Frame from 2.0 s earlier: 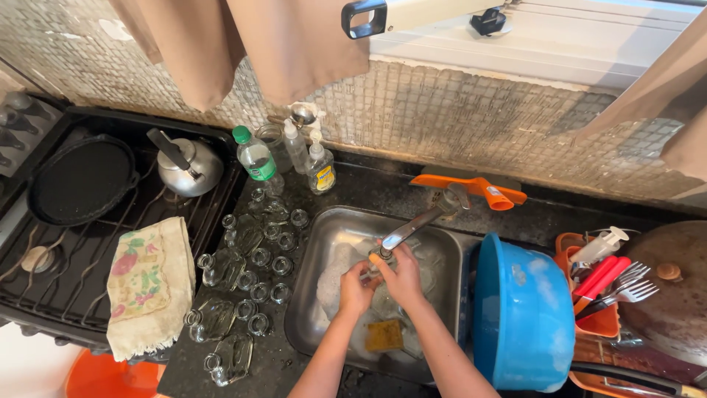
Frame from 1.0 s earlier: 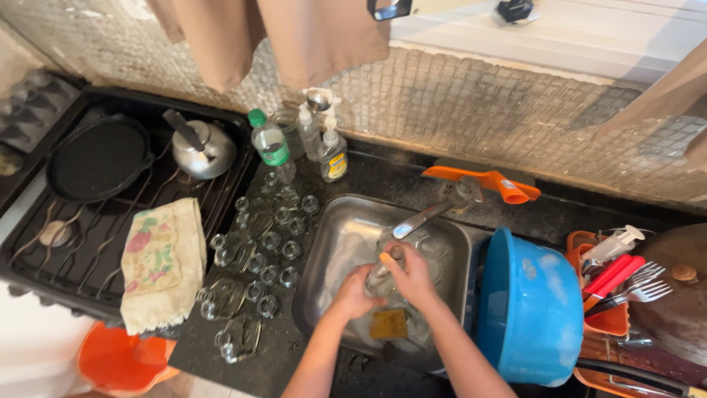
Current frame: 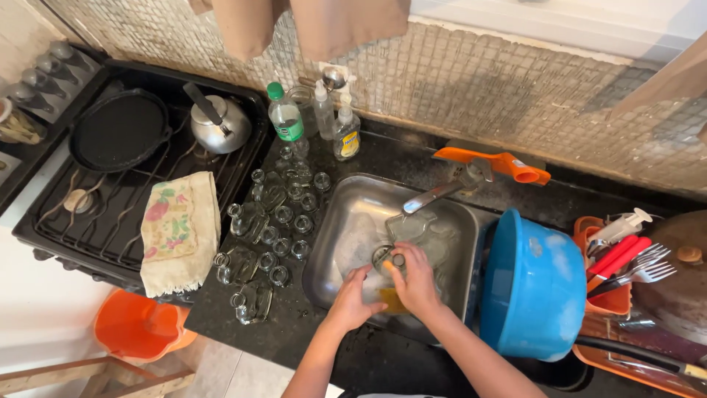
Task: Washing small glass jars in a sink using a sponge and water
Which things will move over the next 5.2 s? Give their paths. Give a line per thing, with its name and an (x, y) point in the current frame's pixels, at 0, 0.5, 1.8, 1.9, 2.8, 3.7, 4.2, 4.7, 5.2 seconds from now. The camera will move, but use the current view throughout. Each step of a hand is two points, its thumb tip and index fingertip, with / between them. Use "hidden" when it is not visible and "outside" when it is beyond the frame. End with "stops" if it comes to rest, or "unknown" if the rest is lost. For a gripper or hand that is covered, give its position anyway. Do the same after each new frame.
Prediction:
small flat clear glass bottle: (382, 279) (383, 279) (387, 253) (387, 253) (396, 240) (393, 241) (385, 227) (374, 229) (389, 229)
left hand: (388, 306)/(372, 268) (390, 306)/(374, 267) (405, 260)/(388, 234) (405, 260)/(389, 233) (383, 237)/(397, 236) (397, 243)/(397, 242) (387, 226)/(366, 215) (382, 244)/(371, 215) (394, 221)/(372, 215)
right hand: (388, 267)/(389, 260) (389, 263)/(390, 254) (389, 250)/(383, 255) (390, 250)/(382, 255) (402, 204)/(403, 211) (387, 220)/(391, 215) (409, 239)/(415, 229) (386, 257)/(380, 258) (424, 238)/(425, 240)

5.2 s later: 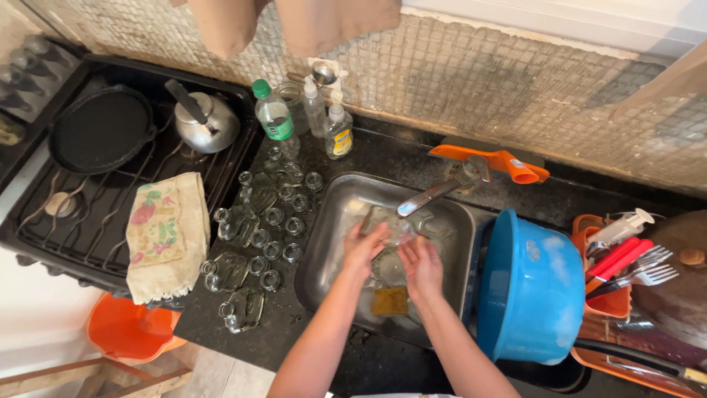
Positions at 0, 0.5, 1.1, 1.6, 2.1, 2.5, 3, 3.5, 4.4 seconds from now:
small flat clear glass bottle: (384, 230) (380, 243) (380, 248) (367, 259) (378, 267) (339, 292) (266, 308) (250, 309) (255, 308)
small flat clear glass bottle: (405, 225) (405, 225) (405, 225) (405, 225) (405, 225) (405, 225) (405, 225) (405, 225) (381, 230)
left hand: (389, 222)/(367, 215) (393, 261)/(375, 242) (381, 275)/(365, 247) (377, 268)/(356, 243) (382, 281)/(371, 257) (344, 305)/(323, 296) (288, 327)/(216, 336) (270, 316)/(222, 311) (333, 324)/(330, 317)
right hand: (420, 238)/(421, 241) (387, 229)/(393, 229) (386, 227)/(395, 221) (396, 235)/(386, 250) (397, 277)/(392, 270) (349, 279)/(349, 257) (263, 340)/(270, 283) (317, 277)/(336, 249) (379, 209)/(402, 213)

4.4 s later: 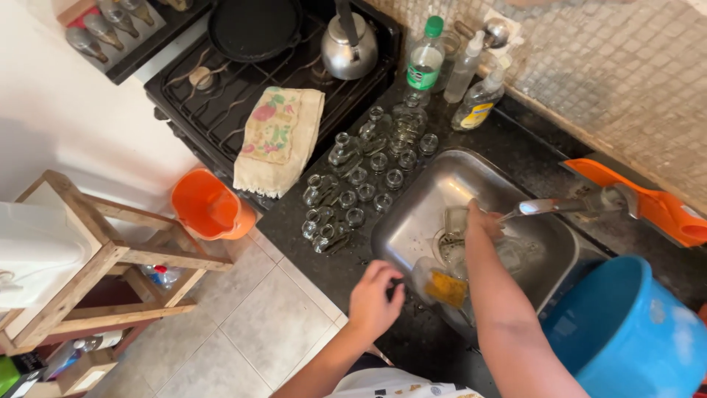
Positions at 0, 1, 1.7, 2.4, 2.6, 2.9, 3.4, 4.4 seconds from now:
small flat clear glass bottle: (464, 222) (476, 231) (479, 234) (488, 228) (485, 228) (467, 251) (446, 260) (443, 256)
left hand: (401, 287)/(400, 279) (490, 202)/(493, 225) (476, 255)/(478, 230) (425, 253)/(421, 254) (426, 255)/(421, 257) (421, 251)/(422, 247) (413, 253)/(421, 240) (419, 260)/(426, 242)
right hand: (473, 201)/(494, 215) (497, 203)/(511, 193) (484, 218)/(490, 213) (495, 216)/(499, 209) (493, 216)/(497, 211) (470, 236)/(474, 232) (452, 247)/(458, 246) (450, 248)/(456, 245)

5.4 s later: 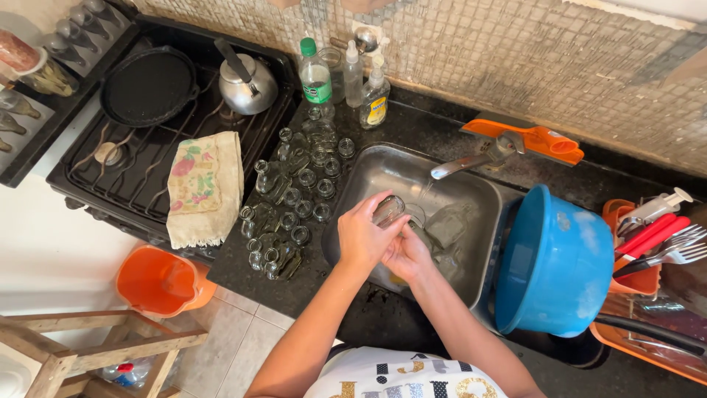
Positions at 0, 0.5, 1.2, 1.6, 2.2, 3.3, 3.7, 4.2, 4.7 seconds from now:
small flat clear glass bottle: (389, 213) (386, 223) (412, 207) (406, 216) (386, 239) (387, 232) (383, 240) (386, 229) (384, 229)
left hand: (405, 219)/(392, 191) (376, 248)/(362, 225) (373, 256)/(371, 249) (372, 255)/(370, 249) (374, 260)/(366, 242) (380, 263)/(360, 234) (381, 264)/(363, 236) (397, 236)/(385, 213) (380, 257)/(363, 230)
right hand: (400, 215)/(378, 222) (400, 196)/(403, 199) (412, 194)/(419, 187) (409, 200)/(414, 198) (393, 222)/(395, 217) (389, 224)/(390, 218) (394, 223)/(394, 222) (386, 222)/(373, 223) (403, 200)/(397, 203)

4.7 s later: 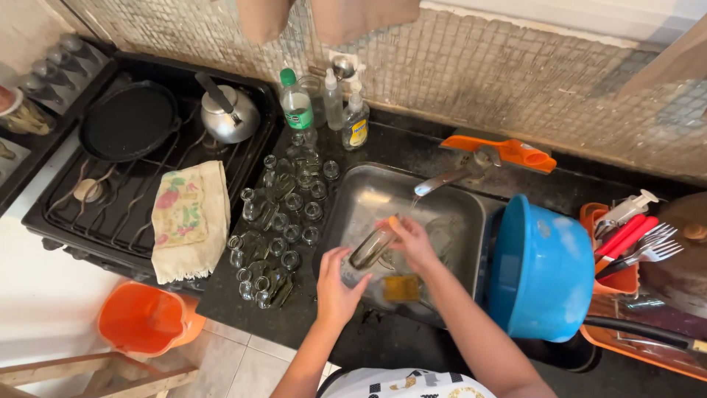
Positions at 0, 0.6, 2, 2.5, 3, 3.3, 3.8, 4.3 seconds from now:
small flat clear glass bottle: (372, 247) (403, 218) (390, 246) (378, 257) (359, 228) (363, 224) (369, 217) (405, 200)
small flat clear glass bottle: (439, 235) (439, 235) (439, 235) (439, 235) (439, 235) (442, 232) (444, 210) (439, 252)
left hand: (370, 276)/(351, 250) (366, 279)/(361, 267) (367, 280)/(361, 265) (366, 282)/(359, 264) (377, 238)/(359, 224) (374, 237)/(361, 215) (374, 232)/(363, 211) (417, 210)/(406, 194)
right hand: (389, 217)/(384, 220) (404, 207)/(405, 201) (392, 233)/(394, 226) (390, 233)/(392, 226) (408, 228)/(393, 245) (410, 219)/(455, 221) (424, 215)/(463, 215) (445, 230)/(443, 233)

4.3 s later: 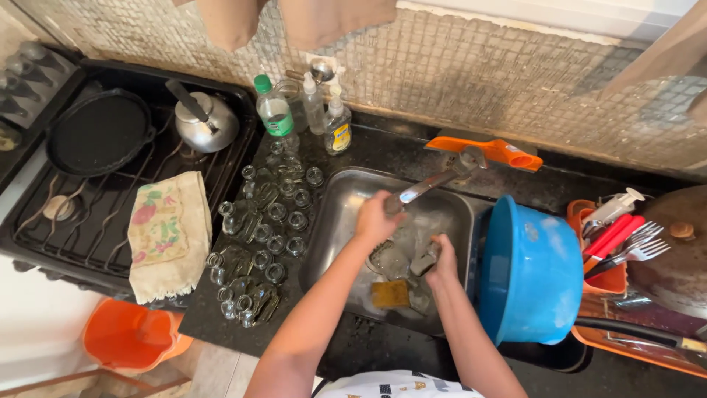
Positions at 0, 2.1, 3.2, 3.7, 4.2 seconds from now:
small flat clear glass bottle: (390, 207) hidden (281, 313) (274, 309) (273, 312)
small flat clear glass bottle: (426, 259) (387, 226) (382, 232) (383, 234) (389, 230)
left hand: (402, 217)/(391, 201) (357, 284)/(357, 276) (295, 319)/(243, 340) (293, 312)/(212, 317) (352, 307)/(319, 289)
right hand: (432, 235)/(431, 238) (377, 231)/(397, 202) (373, 238)/(392, 210) (372, 235)/(386, 208) (378, 232)/(391, 208)

